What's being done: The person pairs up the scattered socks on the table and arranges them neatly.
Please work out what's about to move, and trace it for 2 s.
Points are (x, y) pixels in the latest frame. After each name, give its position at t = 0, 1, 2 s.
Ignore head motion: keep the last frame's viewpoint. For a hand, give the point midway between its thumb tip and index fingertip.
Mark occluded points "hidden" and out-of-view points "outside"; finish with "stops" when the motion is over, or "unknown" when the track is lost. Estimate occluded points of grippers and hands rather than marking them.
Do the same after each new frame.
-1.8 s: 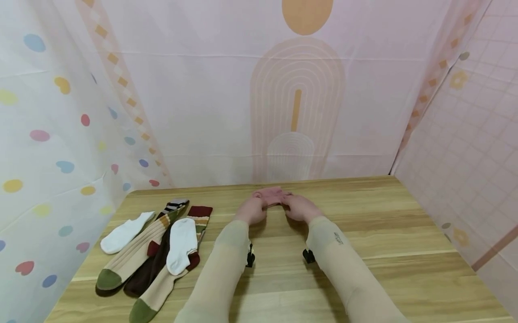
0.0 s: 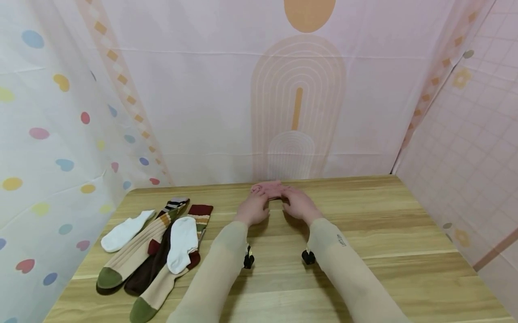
left hand: (257, 202) (251, 203) (219, 205)
right hand: (269, 197) (270, 200) (252, 212)

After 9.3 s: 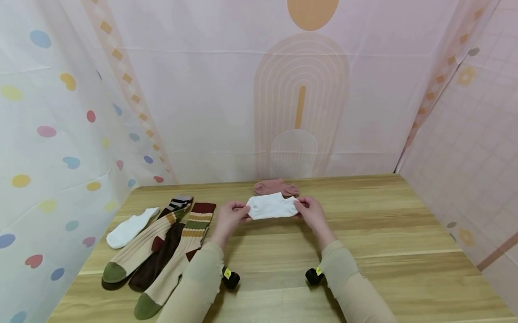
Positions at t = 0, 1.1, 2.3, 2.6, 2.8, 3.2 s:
left hand: (238, 206) (243, 210) (241, 213) (240, 215) (238, 216) (230, 215)
right hand: (282, 202) (285, 206) (285, 206) (285, 204) (285, 203) (273, 209)

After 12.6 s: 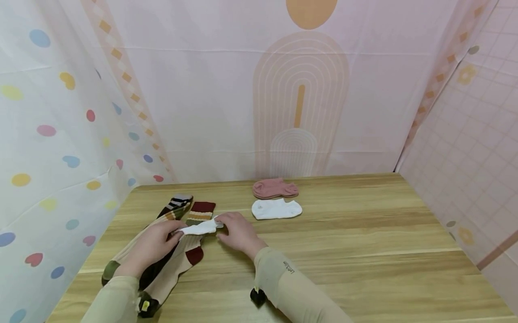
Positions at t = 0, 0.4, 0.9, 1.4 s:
white ankle sock: (199, 229) (201, 230) (199, 231) (211, 228)
left hand: (176, 231) (177, 229) (171, 226) (187, 228)
right hand: (205, 226) (207, 227) (208, 225) (219, 219)

